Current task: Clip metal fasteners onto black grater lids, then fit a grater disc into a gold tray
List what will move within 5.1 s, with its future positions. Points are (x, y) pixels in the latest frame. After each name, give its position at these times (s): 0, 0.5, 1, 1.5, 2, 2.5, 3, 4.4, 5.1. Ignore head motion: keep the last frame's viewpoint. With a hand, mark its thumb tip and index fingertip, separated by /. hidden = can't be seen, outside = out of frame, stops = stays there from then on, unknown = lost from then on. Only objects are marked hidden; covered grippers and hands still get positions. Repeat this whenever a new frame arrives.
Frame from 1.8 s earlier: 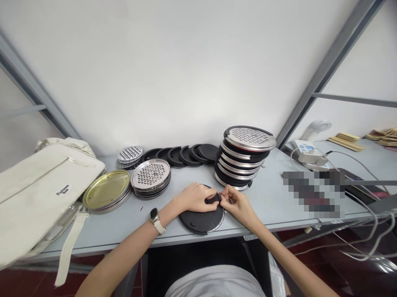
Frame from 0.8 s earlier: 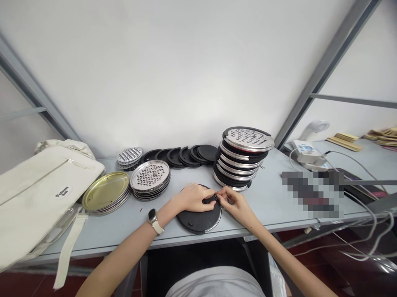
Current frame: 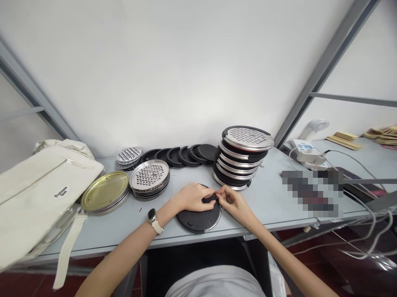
round black grater lid with metal rim: (199, 211) (200, 211) (201, 211) (201, 211) (194, 204) (197, 212) stops
left hand: (212, 202)/(207, 200) (213, 203)/(207, 200) (213, 202)/(208, 200) (213, 199)/(207, 198) (207, 194)/(202, 194) (212, 205)/(208, 204) (213, 205)/(203, 202) (216, 202)/(203, 198) (211, 200)/(203, 201)

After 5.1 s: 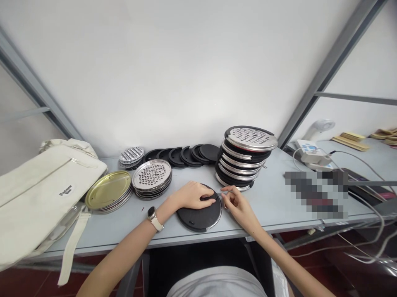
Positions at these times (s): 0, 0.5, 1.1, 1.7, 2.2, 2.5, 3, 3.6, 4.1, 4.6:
right hand: (223, 194)/(221, 192) (221, 197)/(219, 199) (221, 199)/(224, 201) (222, 199)/(225, 201) (223, 196)/(222, 197) (222, 196)/(221, 194) (220, 199)/(218, 200) (221, 199)/(221, 201) (222, 200)/(223, 202) (221, 197)/(218, 195)

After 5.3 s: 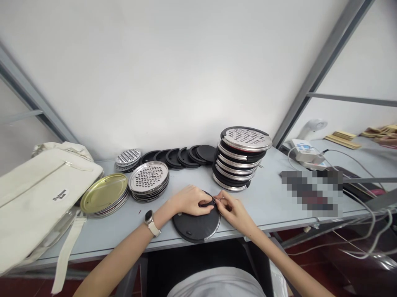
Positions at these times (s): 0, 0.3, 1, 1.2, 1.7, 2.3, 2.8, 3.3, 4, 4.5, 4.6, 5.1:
round black grater lid with metal rim: (196, 217) (196, 217) (197, 218) (197, 217) (198, 217) (194, 208) (197, 217) stops
left hand: (210, 207)/(200, 207) (210, 205)/(201, 206) (212, 209)/(201, 208) (212, 208)/(202, 208) (211, 207)/(201, 206) (206, 197)/(196, 198) (210, 207)/(201, 205) stops

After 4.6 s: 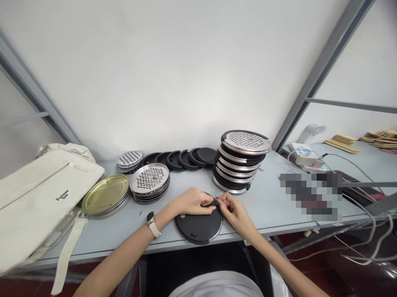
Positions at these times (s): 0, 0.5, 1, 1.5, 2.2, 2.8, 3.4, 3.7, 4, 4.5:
round black grater lid with metal rim: (198, 218) (198, 217) (195, 211) (196, 216) (196, 217) stops
left hand: (213, 208)/(202, 207) (213, 209)/(202, 207) (206, 197)/(196, 199) (211, 207)/(200, 207) (210, 208)/(199, 206) (212, 211)/(202, 210) (212, 209)/(202, 208) stops

